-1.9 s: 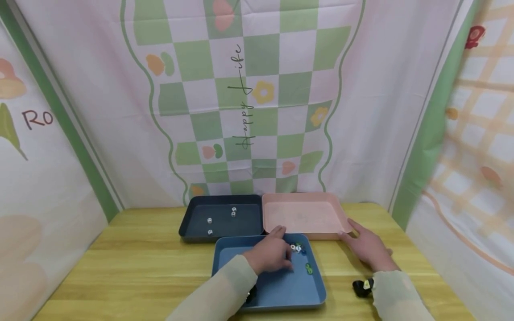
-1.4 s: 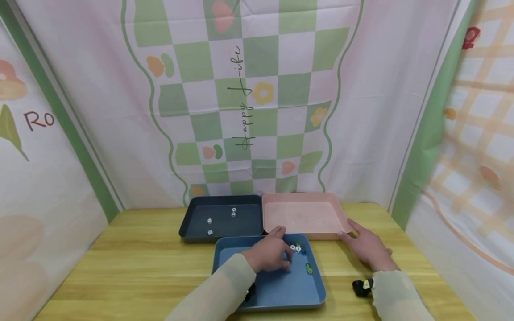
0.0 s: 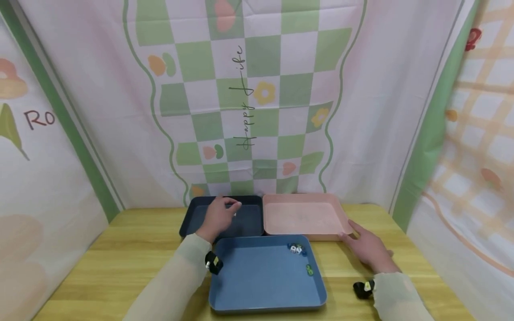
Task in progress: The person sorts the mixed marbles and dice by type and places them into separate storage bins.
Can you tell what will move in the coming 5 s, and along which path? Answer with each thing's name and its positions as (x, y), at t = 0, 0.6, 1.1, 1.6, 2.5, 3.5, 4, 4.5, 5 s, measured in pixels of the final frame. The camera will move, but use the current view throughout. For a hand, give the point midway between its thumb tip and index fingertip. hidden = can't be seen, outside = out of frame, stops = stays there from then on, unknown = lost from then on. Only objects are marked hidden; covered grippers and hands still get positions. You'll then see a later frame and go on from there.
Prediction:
white die: (239, 204) (222, 207) (225, 225) stops
white die: (293, 248) (293, 248) (293, 248) (293, 248) (293, 248) (289, 253) (285, 257) stops
left hand: (251, 204) (232, 206) (228, 199) (236, 200) (300, 250) (300, 255) (296, 258) (296, 265) (294, 267)

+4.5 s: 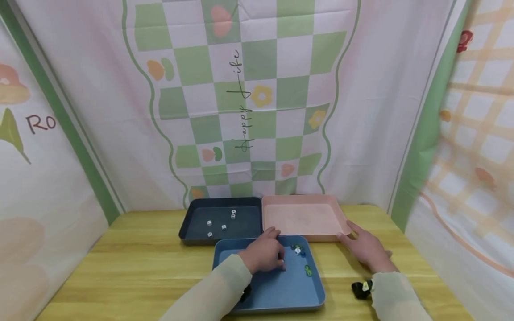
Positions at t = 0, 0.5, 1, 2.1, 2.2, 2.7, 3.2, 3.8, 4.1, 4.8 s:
white die: (283, 260) (282, 261) (280, 235) (232, 203) (232, 203) (229, 221) stops
left hand: (294, 265) (293, 268) (288, 237) (240, 203) (240, 203) unknown

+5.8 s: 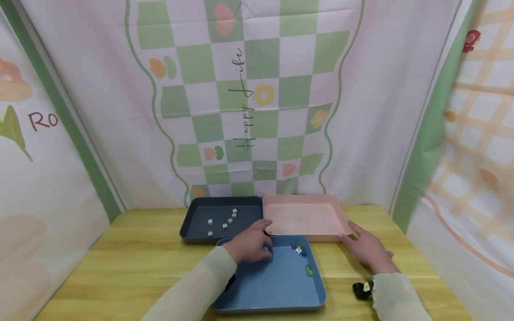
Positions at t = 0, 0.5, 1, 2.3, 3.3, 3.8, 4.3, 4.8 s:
blue die: (271, 251) (277, 236) (274, 211) hidden (267, 206) stops
left hand: (281, 255) (288, 238) (284, 211) (284, 204) (309, 251) (307, 253) (304, 257) (303, 260)

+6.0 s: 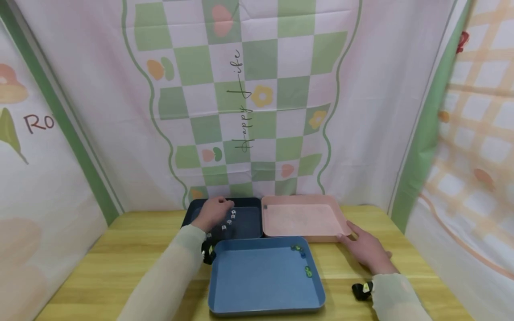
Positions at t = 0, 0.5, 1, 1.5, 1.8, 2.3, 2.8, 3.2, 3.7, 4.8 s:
white die: (232, 204) (216, 203) (235, 213) stops
green die: (308, 269) (308, 269) (308, 269) (308, 269) (308, 269) (308, 269) (308, 269) (308, 269) (308, 270) (293, 235)
left hand: (241, 208) (222, 206) (221, 206) (227, 205) (242, 205) (291, 227) (317, 264) (319, 271) (316, 272) (304, 237)

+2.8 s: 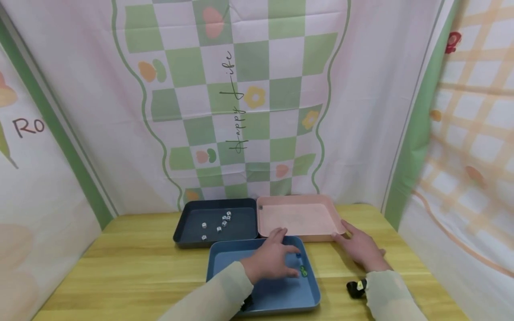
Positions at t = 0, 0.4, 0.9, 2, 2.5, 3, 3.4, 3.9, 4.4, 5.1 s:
green die: (303, 269) (303, 269) (302, 271) (287, 236) (267, 211) (260, 208) (262, 221) stops
left hand: (311, 264) (313, 271) (311, 272) (298, 238) (279, 211) (270, 205) (267, 205) (271, 204) (297, 226) (314, 286)

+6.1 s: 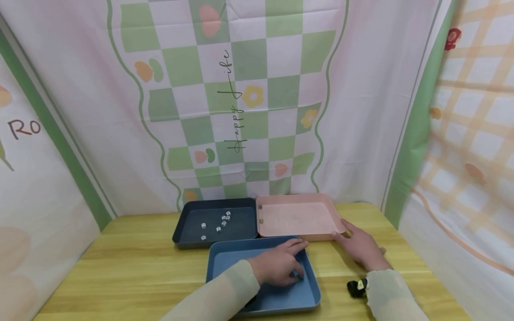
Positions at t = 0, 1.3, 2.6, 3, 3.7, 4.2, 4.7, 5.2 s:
green die: (299, 278) (271, 213) (261, 225) (261, 225) (261, 225) (261, 225) (261, 225) hidden
dark translucent die: (288, 247) (288, 247) (288, 247) (288, 247) (288, 247) (288, 247) (285, 250) (276, 248)
left hand: (311, 281) (282, 213) (271, 211) (274, 212) (297, 245) (297, 248) (296, 252) (285, 249)

